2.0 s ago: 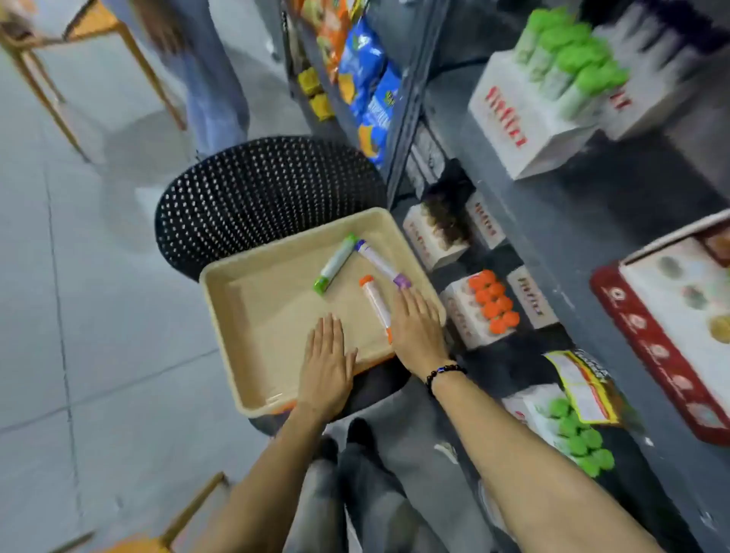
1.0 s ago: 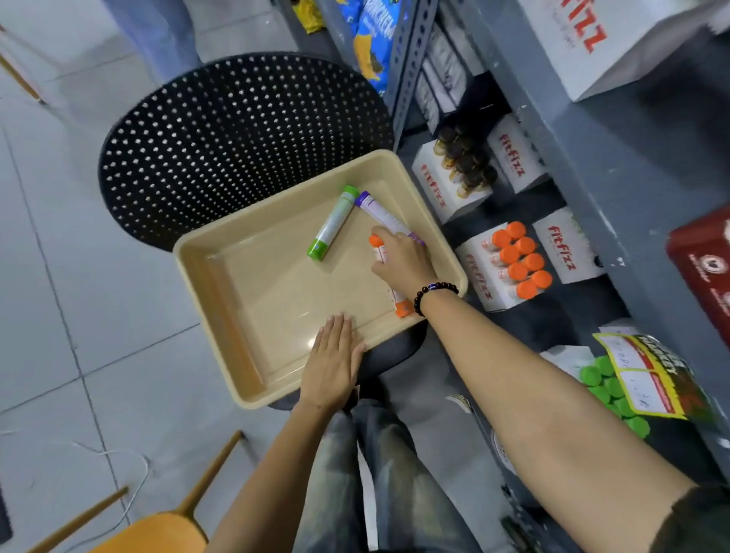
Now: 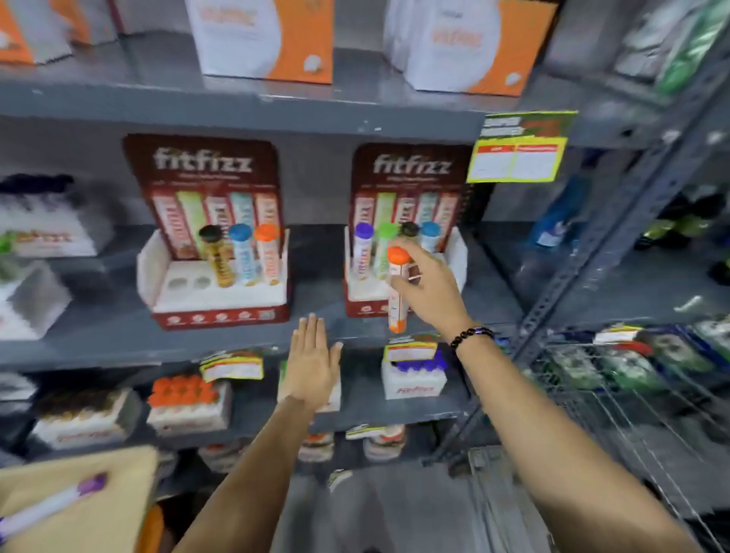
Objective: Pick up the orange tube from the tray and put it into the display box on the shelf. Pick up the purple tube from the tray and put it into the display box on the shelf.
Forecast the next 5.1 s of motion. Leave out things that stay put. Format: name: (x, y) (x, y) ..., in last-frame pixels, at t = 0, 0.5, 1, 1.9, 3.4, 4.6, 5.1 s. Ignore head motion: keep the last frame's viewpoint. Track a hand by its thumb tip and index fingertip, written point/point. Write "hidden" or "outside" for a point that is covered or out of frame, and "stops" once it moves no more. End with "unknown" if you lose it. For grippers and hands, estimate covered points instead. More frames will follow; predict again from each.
orange-capped tube: (398, 291) (447, 263) (446, 248) stops
left hand: (343, 339)/(317, 320) (358, 327)/(333, 307) (357, 326)/(333, 305) (359, 326)/(334, 305) (351, 339)/(320, 318) outside outside
right hand: (392, 279)/(389, 245) (451, 239)/(451, 220) (463, 235)/(457, 213) (470, 224)/(459, 206) (425, 238)/(424, 211) (27, 512)/outside (33, 509)/outside

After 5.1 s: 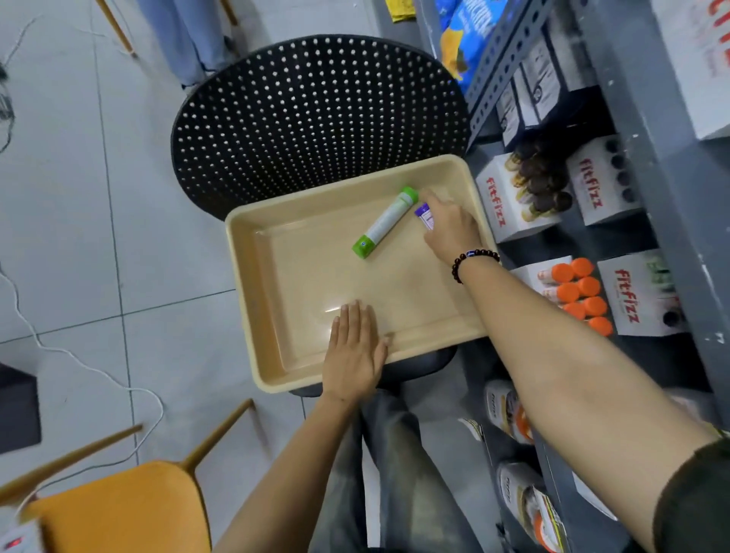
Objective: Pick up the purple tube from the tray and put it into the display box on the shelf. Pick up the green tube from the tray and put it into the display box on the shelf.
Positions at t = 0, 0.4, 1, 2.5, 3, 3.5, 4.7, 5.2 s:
purple-capped tube: (431, 223) (499, 224) outside outside outside outside hidden hidden
left hand: (381, 330)/(359, 314) (413, 332)/(380, 319) outside outside outside outside (384, 294)/(362, 300) (377, 317)/(348, 300)
right hand: (441, 227)/(423, 196) (524, 225)/(511, 186) unknown

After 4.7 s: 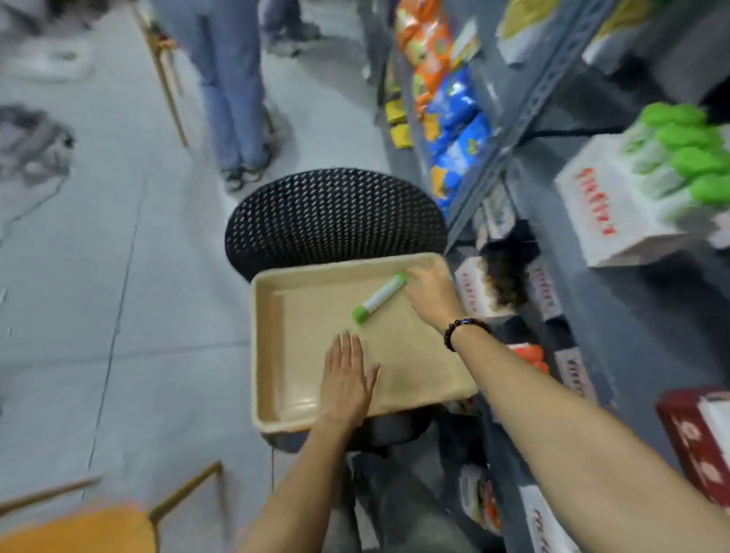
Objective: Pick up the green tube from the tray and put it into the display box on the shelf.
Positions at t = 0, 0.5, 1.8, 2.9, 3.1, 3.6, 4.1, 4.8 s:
green-capped tube: (380, 298) (379, 298) outside outside outside outside outside outside
left hand: (373, 352)/(354, 358) (365, 373)/(341, 358) (578, 392)/(555, 348) (664, 434)/(670, 378) (664, 433)/(670, 378) (662, 433)/(670, 377) (663, 433)/(671, 377) (641, 452)/(649, 393)
right hand: (412, 283)/(408, 275) (389, 280)/(400, 282) outside outside outside outside outside outside

